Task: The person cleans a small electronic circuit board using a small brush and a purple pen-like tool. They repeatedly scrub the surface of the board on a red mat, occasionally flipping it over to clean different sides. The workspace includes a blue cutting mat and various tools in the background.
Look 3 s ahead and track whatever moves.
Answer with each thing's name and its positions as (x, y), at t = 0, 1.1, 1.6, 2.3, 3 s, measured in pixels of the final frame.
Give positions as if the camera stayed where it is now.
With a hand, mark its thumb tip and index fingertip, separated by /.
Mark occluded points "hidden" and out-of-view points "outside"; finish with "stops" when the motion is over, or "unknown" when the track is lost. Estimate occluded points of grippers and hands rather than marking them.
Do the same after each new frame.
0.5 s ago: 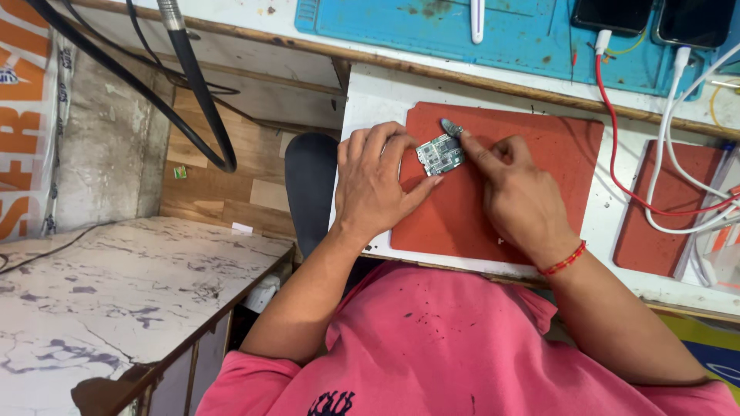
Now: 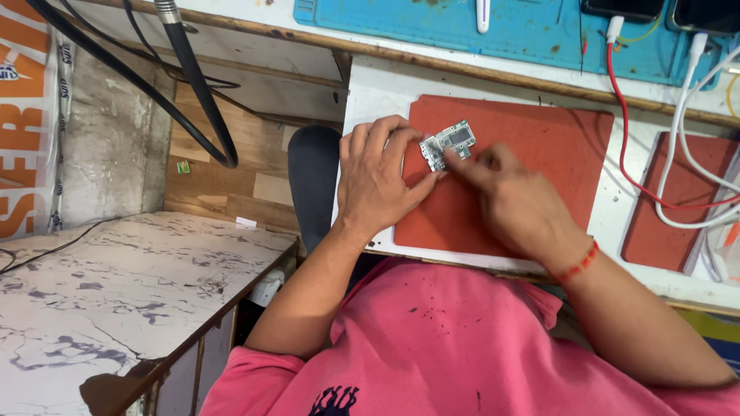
small green circuit board: (447, 144) (466, 143) stops
small cleaning brush: (446, 154) (460, 155) (461, 141) (460, 130) (472, 141)
left hand: (436, 178)/(418, 139) (461, 170)/(439, 136) (459, 168)/(437, 139) (456, 166)/(432, 150) (456, 167)/(438, 139)
right hand: (490, 186)/(449, 155) (496, 196)/(471, 155) (504, 190)/(470, 146) (506, 181)/(475, 137) (515, 193)/(486, 148)

